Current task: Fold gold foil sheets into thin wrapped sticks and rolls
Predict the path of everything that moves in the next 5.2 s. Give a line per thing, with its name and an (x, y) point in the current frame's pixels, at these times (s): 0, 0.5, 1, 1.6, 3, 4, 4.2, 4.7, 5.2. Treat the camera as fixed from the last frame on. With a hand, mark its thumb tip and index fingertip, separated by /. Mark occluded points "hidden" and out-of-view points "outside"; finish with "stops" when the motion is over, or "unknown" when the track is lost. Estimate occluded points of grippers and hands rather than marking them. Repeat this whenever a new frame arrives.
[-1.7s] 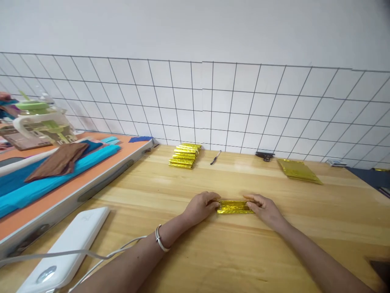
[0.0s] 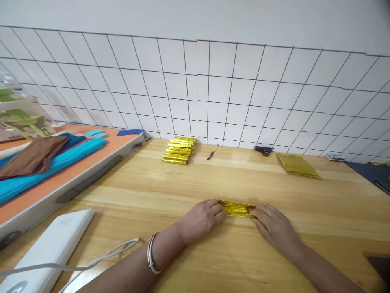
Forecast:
left hand: (222, 217)/(222, 218) (217, 213)/(222, 214) (220, 208)/(218, 213) (220, 206)/(218, 211) (228, 221)/(227, 225) (239, 241)/(239, 232) (239, 245)/(239, 230) (236, 249)/(235, 225) (234, 241)/(229, 230)
right hand: (257, 218)/(251, 214) (258, 216)/(254, 218) (257, 214)/(254, 215) (256, 213)/(260, 220) (257, 215)/(258, 214) (249, 237)/(239, 222) (248, 244)/(239, 224) (255, 238)/(247, 221) (262, 242)/(251, 234)

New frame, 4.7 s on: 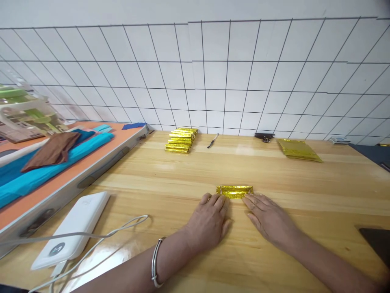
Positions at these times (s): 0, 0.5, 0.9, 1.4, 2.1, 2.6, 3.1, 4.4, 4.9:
folded gold foil strip: (235, 191) (236, 194) (233, 204) (230, 188) (228, 182) stops
left hand: (232, 221)/(232, 202) (230, 215)/(226, 206) (227, 206)/(225, 201) (224, 190)/(237, 186) (213, 193)/(220, 186) (213, 190)/(215, 187) (213, 189)/(214, 194) (211, 186)/(213, 188) (216, 191)/(222, 188)
right hand: (250, 213)/(243, 199) (256, 216)/(246, 209) (244, 243)/(232, 238) (251, 193)/(241, 185) (243, 189)/(238, 180) (246, 187)/(240, 180) (246, 187)/(242, 187) (242, 181)/(244, 185) (242, 182)/(244, 181)

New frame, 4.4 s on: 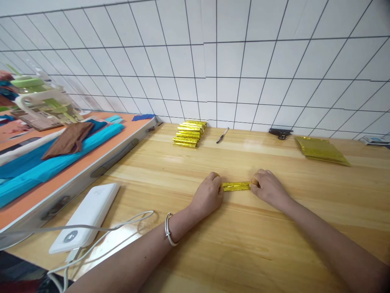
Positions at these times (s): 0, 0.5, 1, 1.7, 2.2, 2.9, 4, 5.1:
left hand: (220, 186)/(222, 189) (225, 192)/(231, 189) (232, 208)/(232, 190) (224, 196)/(229, 192) (225, 189)/(226, 189) (223, 184)/(222, 184) (220, 185)/(218, 188) (220, 186)/(219, 187)
right hand: (254, 184)/(257, 188) (254, 185)/(256, 183) (249, 199)/(238, 187) (255, 196)/(248, 189) (254, 188)/(248, 186) (252, 185)/(252, 184) (254, 184)/(254, 187) (251, 187)/(247, 182)

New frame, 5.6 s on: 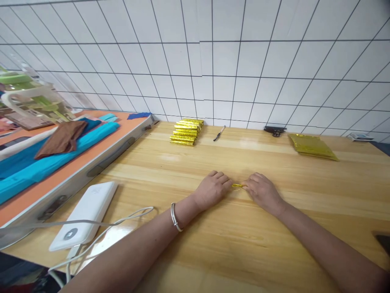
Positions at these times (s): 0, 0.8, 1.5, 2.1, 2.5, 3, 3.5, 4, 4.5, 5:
folded gold foil strip: (237, 186) (240, 186) (241, 182) (237, 183) (238, 183) (239, 181) (239, 178) (239, 180) (235, 171) (233, 173)
left hand: (230, 188)/(232, 185) (234, 185)/(233, 186) (236, 185)/(234, 189) (229, 180)/(228, 183) (236, 182)/(235, 182) (237, 179)/(235, 180) (238, 176)/(239, 174) (238, 174)/(240, 179) (226, 158)/(228, 160) (222, 156)/(223, 159)
right hand: (247, 186)/(243, 185) (245, 189)/(244, 190) (247, 188)/(246, 191) (245, 189)/(248, 194) (247, 187)/(248, 194) (247, 187)/(248, 193) (247, 188)/(247, 193) (241, 187)/(245, 197) (244, 184)/(250, 193) (244, 186)/(246, 194)

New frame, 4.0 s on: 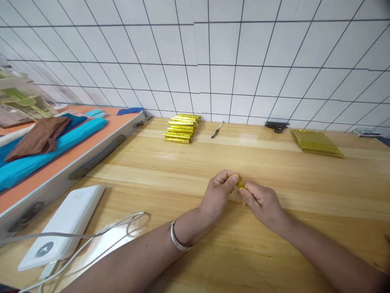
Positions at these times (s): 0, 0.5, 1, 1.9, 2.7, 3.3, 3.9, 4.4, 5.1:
folded gold foil strip: (240, 183) (236, 173) (234, 175) (230, 176) (236, 174) (237, 177) (239, 180) (243, 187) (243, 188)
left hand: (239, 176)/(241, 183) (226, 158)/(228, 160) (221, 156)/(222, 159) (225, 161)/(231, 164) (220, 161)/(222, 162) (217, 173)/(216, 174) (226, 178)/(223, 179) (236, 188)/(235, 190) (236, 189)/(237, 190)
right hand: (242, 191)/(248, 202) (246, 187)/(252, 197) (246, 189)/(248, 197) (240, 196)/(247, 205) (251, 187)/(254, 193) (256, 183)/(260, 188) (254, 184)/(257, 187) (245, 189)/(246, 194) (247, 189)/(248, 194)

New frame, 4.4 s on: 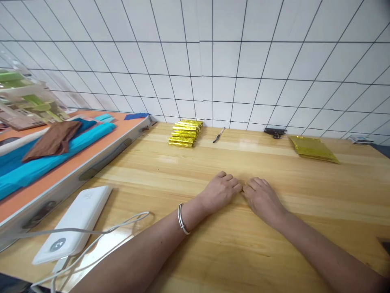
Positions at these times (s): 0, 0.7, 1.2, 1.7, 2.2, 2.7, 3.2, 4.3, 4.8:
folded gold foil strip: (243, 190) (243, 191) (243, 189) (242, 186) (239, 181) (239, 176) (237, 177) (241, 184) (241, 190)
left hand: (237, 191)/(236, 193) (237, 192)/(237, 192) (237, 192)/(235, 193) (233, 187)/(233, 187) (223, 180)/(228, 180) (221, 174)/(222, 176) (220, 170)/(220, 173) (239, 178)/(237, 184) (244, 191)/(240, 192)
right hand: (245, 192)/(246, 196) (246, 192)/(247, 197) (246, 191)/(248, 196) (248, 189)/(248, 192) (253, 185)/(252, 187) (255, 184)/(256, 186) (253, 188)/(263, 196) (247, 195)/(255, 203) (247, 198)/(254, 206)

